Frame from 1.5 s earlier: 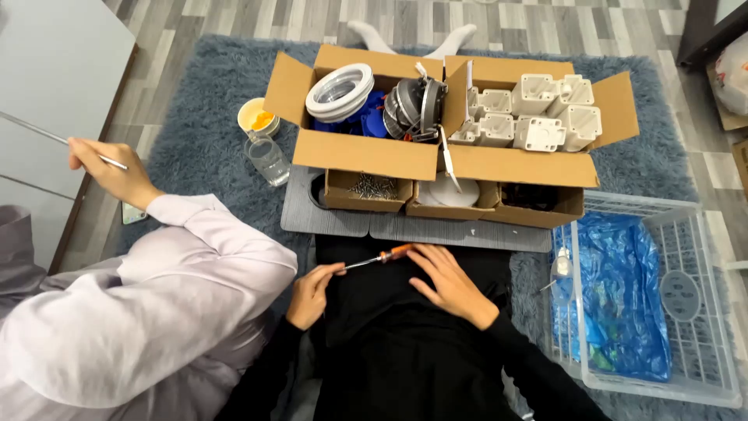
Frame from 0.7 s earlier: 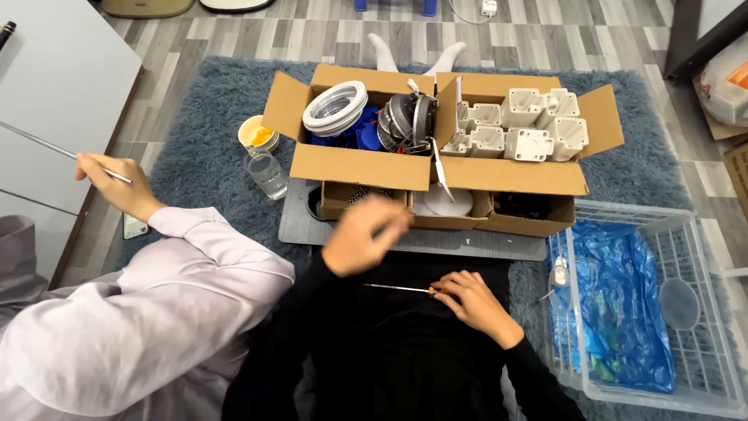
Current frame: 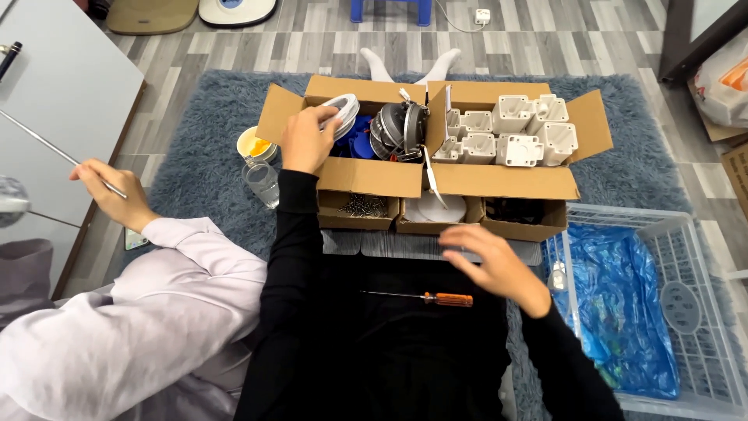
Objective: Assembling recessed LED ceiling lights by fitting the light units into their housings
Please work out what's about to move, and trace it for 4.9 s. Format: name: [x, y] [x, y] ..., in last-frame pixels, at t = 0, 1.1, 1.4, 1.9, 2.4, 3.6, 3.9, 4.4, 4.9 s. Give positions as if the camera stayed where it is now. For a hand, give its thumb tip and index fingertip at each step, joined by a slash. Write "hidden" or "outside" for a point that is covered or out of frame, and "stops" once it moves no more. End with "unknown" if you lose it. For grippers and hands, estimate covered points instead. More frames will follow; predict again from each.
white ring housing: [334, 113] [382, 188] [386, 187] [409, 205] [409, 207] [430, 196] [433, 197] [417, 202] [396, 217]
frosted diffuser disc: [441, 207] [429, 212] [436, 211] [426, 202] [413, 204] [430, 196] [433, 197] [417, 202] [395, 216]
left hand: [340, 121]/[337, 111] [355, 188]/[344, 177] [364, 190]/[352, 177] [390, 210]/[377, 193] [389, 216]/[375, 197] [408, 206]/[393, 182] [409, 209]/[397, 180] [407, 143]/[401, 102] [415, 160]/[423, 104]
right hand: [447, 256]/[439, 244] [454, 219]/[439, 209] [464, 215]/[446, 215] [451, 195]/[451, 175] [435, 196]/[434, 178] [426, 229]/[438, 187] [428, 229]/[439, 187] [411, 234]/[427, 194] [391, 244]/[408, 208]

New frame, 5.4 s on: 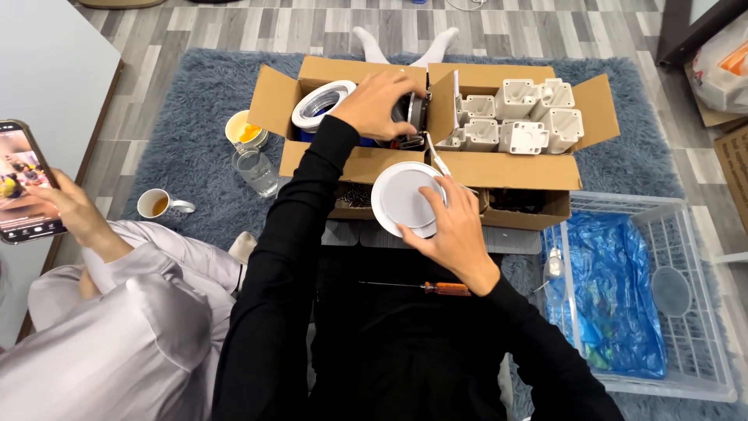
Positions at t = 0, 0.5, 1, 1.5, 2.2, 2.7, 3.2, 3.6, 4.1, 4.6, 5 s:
white ring housing: [410, 200] [412, 206] [438, 205] [451, 177] stops
frosted diffuser disc: [411, 199] [413, 205] [441, 204] [451, 176] [452, 172] [452, 172] [452, 172] hidden hidden hidden hidden
gray LED unit with white wire: [401, 111] [407, 112] [380, 25] [306, 102] [408, 206] [450, 236] [452, 208] [453, 180] stops
left hand: [415, 131]/[421, 98] [413, 147]/[423, 106] [402, 72]/[371, 13] [284, 129]/[301, 89] [373, 223]/[406, 197] [421, 233]/[435, 207] [437, 211]/[433, 183] [441, 183]/[434, 153] [441, 175]/[439, 152] [439, 178]/[436, 156] [437, 182]/[435, 161]
right hand: [400, 226]/[422, 192] [405, 236]/[426, 200] [435, 237]/[455, 200] [443, 202]/[464, 168] [472, 203]/[456, 185] [469, 220]/[451, 198] [476, 203]/[472, 177] [469, 183]/[477, 164] stops

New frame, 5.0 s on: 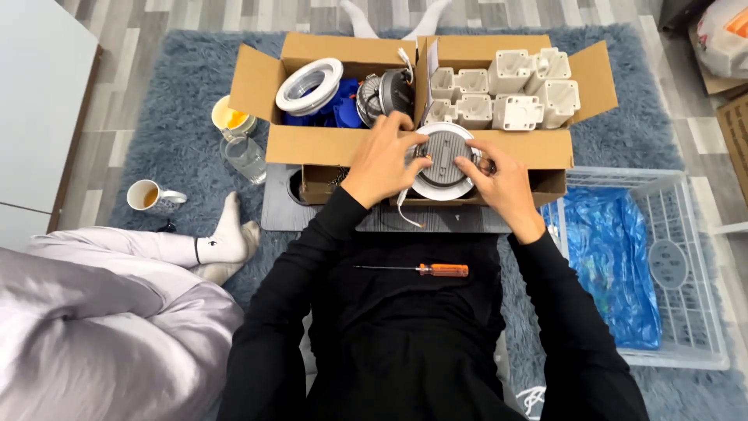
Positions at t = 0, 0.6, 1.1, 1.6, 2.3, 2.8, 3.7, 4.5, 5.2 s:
white ring housing: [443, 161] [446, 162] [479, 204] [462, 248] [455, 263] [446, 249] [674, 208] [621, 223] [625, 230]
frosted diffuser disc: hidden hidden hidden hidden hidden hidden [675, 209] [621, 223] [625, 230]
gray LED unit with white wire: [444, 157] [447, 159] [461, 203] [442, 250] [439, 264] [432, 251] [657, 194] hidden hidden
white ring housing: [309, 84] [309, 84] [309, 84] [309, 84] [309, 84] [309, 84] [309, 84] [305, 87] [288, 78]
left hand: [428, 164]/[425, 142] [456, 192]/[466, 137] [470, 239]/[484, 165] [454, 296]/[460, 214] [450, 303]/[446, 225] [449, 282]/[439, 214] [431, 202]/[436, 167] [315, 102]/[308, 85] [283, 85]/[289, 73]
right hand: [458, 162]/[467, 145] [458, 163]/[466, 149] [482, 246]/[514, 154] [453, 309]/[488, 189] [456, 279]/[454, 190] [468, 259]/[440, 193] [652, 224]/[678, 202] [623, 233]/[644, 228] [655, 156]/[658, 150]

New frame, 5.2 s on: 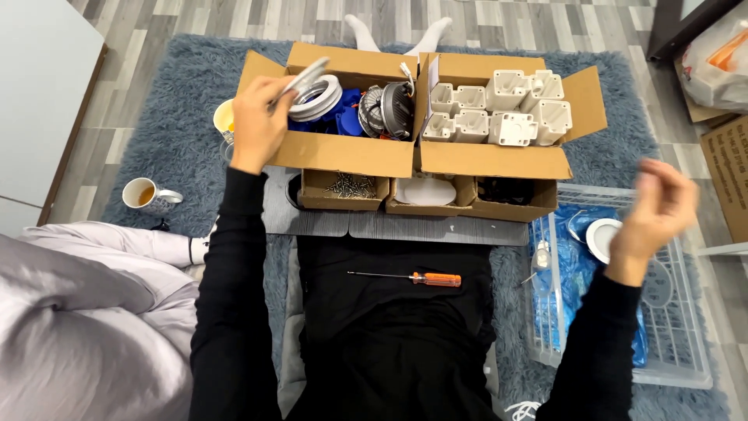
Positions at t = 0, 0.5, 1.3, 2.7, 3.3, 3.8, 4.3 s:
white ring housing: [299, 83] [322, 146] [393, 161] [416, 180] [421, 184] [426, 195] [430, 212]
frosted diffuser disc: [427, 192] [427, 192] [432, 193] [416, 175] [421, 182] [424, 189] [426, 200]
left hand: [293, 91]/[299, 79] [292, 130]/[281, 106] [367, 156]/[360, 138] [407, 213]/[391, 173] [419, 218]/[398, 182] [415, 226]/[403, 182] [397, 147]/[388, 104]
right hand: [646, 174]/[648, 168] [399, 210]/[396, 210] [455, 192]/[448, 193] [433, 167]/[430, 150] [435, 179]/[436, 169] [432, 198]/[439, 178] [432, 202]/[440, 181]

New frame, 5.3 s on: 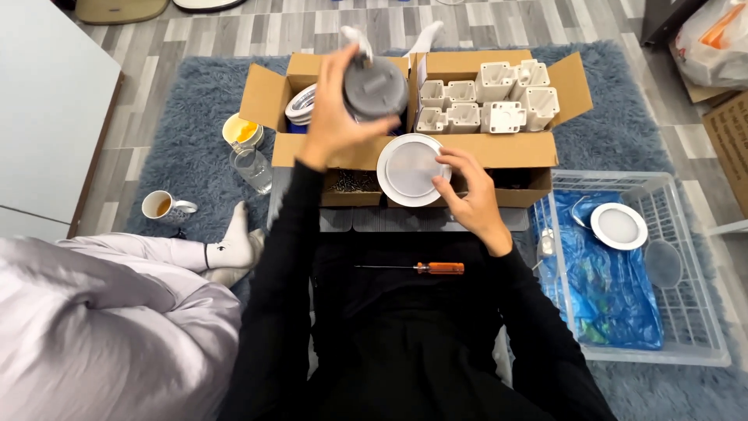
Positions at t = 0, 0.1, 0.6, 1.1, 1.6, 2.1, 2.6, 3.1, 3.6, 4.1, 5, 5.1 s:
white ring housing: [414, 170] [413, 168] [402, 167] [402, 167] [402, 167] [402, 167] [407, 156] stops
gray LED unit with white wire: [375, 88] [385, 118] [420, 164] [424, 166] [425, 165] [423, 166] [423, 164] [418, 167] [417, 167] [416, 168] [420, 170] [421, 175]
left hand: [398, 122]/[357, 44] [411, 153]/[365, 78] [437, 195]/[395, 138] [405, 168]/[399, 143] [409, 170]/[404, 145] [409, 161]/[410, 142] [411, 161]/[407, 149] [404, 164]/[400, 153] [404, 167]/[399, 158] [397, 167]/[378, 160] [437, 197]/[437, 144] [440, 205]/[436, 146]
right hand: [436, 178]/[437, 161] [432, 182]/[431, 157] [448, 174]/[453, 158] [458, 164]/[451, 150] [443, 166]/[451, 145] [440, 164]/[445, 146] [436, 164]/[442, 145] [432, 167]/[437, 148] [431, 170]/[437, 151] [432, 170]/[437, 151] [434, 173]/[446, 149] [443, 184]/[457, 145]

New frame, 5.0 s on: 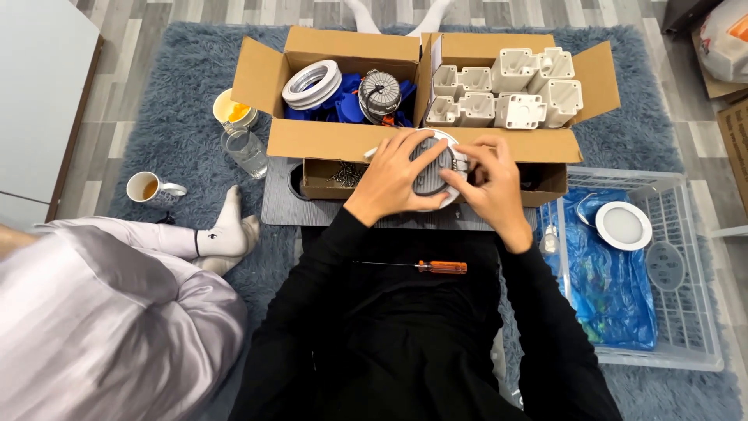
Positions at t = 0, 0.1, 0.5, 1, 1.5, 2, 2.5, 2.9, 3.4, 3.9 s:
white ring housing: [430, 170] [440, 177] [454, 241] [459, 252] [455, 239] [457, 233] [473, 229] [656, 233] [605, 223] [576, 220]
frosted diffuser disc: hidden hidden hidden hidden hidden hidden hidden hidden [605, 224] [576, 219]
gray LED unit with white wire: [429, 166] [430, 174] [434, 240] [442, 253] [439, 242] [439, 235] [464, 229] [644, 226] hidden hidden
left hand: [446, 197]/[450, 140] [450, 207]/[451, 145] [451, 270]/[455, 206] [447, 283]/[460, 220] [449, 259]/[449, 203] [453, 249]/[445, 194] [435, 265]/[427, 216] [335, 385]/[351, 382] [366, 315]/[367, 310] [345, 152]/[344, 153]
right hand: [445, 171]/[458, 145] [456, 186]/[473, 143] [437, 299]/[475, 181] [457, 297]/[485, 198] [459, 264]/[465, 180] [469, 246]/[455, 202] [526, 219]/[475, 175] [716, 247]/[654, 193] [588, 214]/[622, 210] [554, 212]/[591, 207]

